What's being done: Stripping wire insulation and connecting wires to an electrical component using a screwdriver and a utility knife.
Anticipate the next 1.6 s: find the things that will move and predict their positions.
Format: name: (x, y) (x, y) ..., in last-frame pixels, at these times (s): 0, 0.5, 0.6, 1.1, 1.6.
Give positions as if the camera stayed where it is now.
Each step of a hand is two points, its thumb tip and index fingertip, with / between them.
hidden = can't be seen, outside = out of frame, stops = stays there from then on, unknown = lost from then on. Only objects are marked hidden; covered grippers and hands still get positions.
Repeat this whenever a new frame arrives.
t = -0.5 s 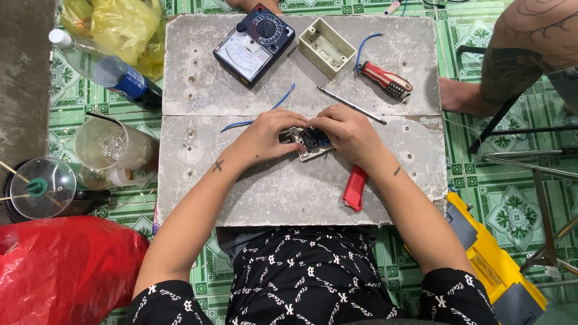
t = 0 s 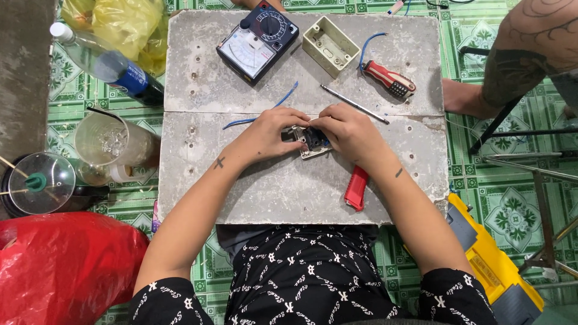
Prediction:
left hand: (305, 148)/(309, 127) (308, 124)/(315, 123) (310, 125)/(315, 124) (307, 129)/(312, 126) (304, 127)/(312, 122)

